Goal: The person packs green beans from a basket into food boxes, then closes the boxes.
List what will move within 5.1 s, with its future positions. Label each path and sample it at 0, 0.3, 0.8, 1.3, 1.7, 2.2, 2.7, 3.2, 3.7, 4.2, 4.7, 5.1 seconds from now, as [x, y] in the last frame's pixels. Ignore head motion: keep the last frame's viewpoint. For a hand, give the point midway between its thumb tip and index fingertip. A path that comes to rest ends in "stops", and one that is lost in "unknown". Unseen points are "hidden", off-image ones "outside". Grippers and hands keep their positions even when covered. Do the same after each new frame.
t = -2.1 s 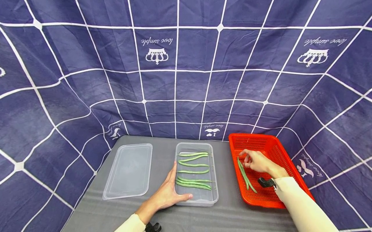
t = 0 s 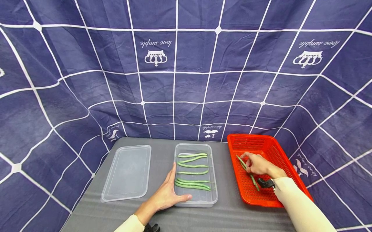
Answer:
green bean: [245, 168] [246, 163] [245, 160] [242, 156] [239, 156] [230, 157] [219, 159] [208, 162] [199, 164] [194, 165] [192, 168] [192, 169]
right hand: [245, 167] [245, 164] [244, 160] [240, 158] [236, 157] [226, 158] [215, 160] [204, 163] [194, 165] [190, 168] [187, 170] [188, 171]

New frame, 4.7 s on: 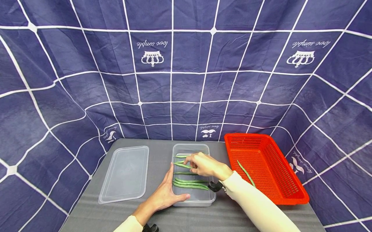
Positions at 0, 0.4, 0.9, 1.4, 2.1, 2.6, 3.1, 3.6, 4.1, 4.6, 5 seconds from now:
green bean: [189, 168] [190, 168] [191, 178] stops
right hand: [185, 170] [186, 171] [188, 172] [193, 168] [209, 160] [225, 157] [237, 158] [243, 167] [244, 172] stops

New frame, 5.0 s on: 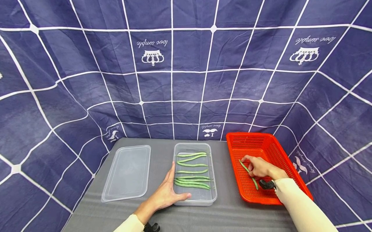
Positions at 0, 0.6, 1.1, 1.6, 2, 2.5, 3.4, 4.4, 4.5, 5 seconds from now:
green bean: [250, 173] [251, 168] [249, 164] [246, 161] [241, 161] [232, 162] [211, 169] [195, 178] [194, 178] [192, 183]
right hand: [246, 171] [247, 166] [245, 161] [241, 158] [237, 159] [228, 161] [207, 170] [191, 180] [191, 180] [191, 184]

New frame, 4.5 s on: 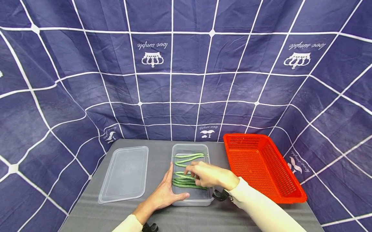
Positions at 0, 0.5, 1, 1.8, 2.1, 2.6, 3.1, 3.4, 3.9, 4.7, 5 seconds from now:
left hand: [177, 180] [177, 181] [177, 181] [177, 180] [177, 180] [170, 173] [151, 164] [138, 160] [120, 160] [108, 165] [109, 165]
right hand: [189, 180] [189, 185] [188, 187] [190, 180] [188, 175] [180, 168] [167, 165] [159, 164] [148, 164] [136, 171] [136, 175]

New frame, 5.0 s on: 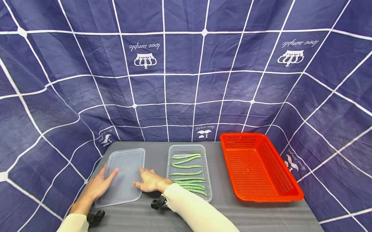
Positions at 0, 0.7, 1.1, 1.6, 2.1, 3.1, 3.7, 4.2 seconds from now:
clear plastic lid: [121, 177] [121, 176] [122, 172] [123, 163] [124, 152] [132, 137] [144, 139] [151, 147]
left hand: [104, 168] [106, 169] [105, 164] [103, 157] [99, 150] [109, 145] [121, 148] [126, 154]
right hand: [132, 178] [131, 177] [132, 172] [137, 161] [141, 150] [155, 138] [169, 137] [176, 140]

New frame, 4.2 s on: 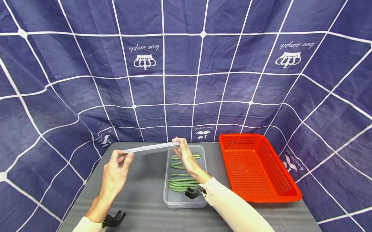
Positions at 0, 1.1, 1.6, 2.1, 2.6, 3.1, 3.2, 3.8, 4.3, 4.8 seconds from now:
clear plastic lid: [151, 148] [167, 153] [175, 157] [184, 163] [186, 167] [187, 170] stops
left hand: [125, 155] [145, 166] [154, 171] [164, 178] [167, 183] [168, 187] [168, 188] stops
right hand: [175, 141] [180, 152] [189, 155] [197, 162] [199, 167] [200, 172] [200, 174] [200, 178] stops

